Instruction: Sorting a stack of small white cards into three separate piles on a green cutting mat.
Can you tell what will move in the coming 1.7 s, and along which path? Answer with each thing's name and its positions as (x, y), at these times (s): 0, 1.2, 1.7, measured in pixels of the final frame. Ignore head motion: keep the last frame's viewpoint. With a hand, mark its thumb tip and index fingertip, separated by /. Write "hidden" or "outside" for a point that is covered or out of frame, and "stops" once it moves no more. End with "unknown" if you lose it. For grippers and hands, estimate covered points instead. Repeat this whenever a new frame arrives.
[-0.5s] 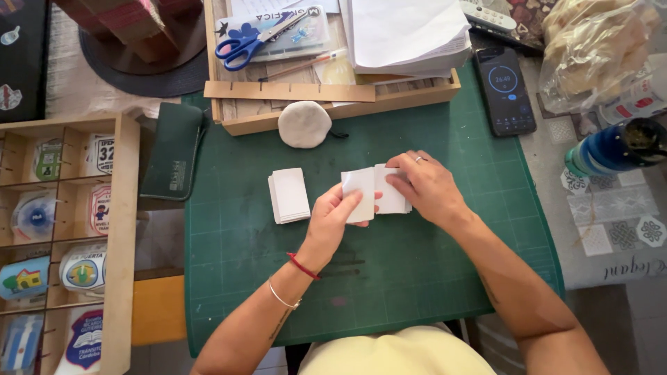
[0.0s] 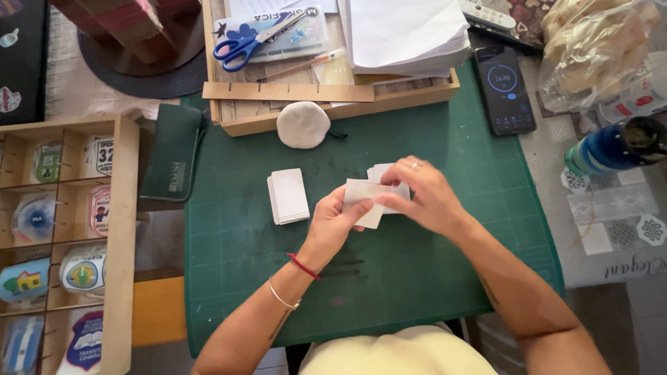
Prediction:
small stack of white cards: (363, 207) (361, 201) (396, 183)
left hand: (372, 202)/(369, 193) (364, 192)/(374, 195) (373, 204)/(383, 215)
right hand: (378, 195)/(384, 184) (385, 183)/(387, 172) (405, 162)/(396, 159)

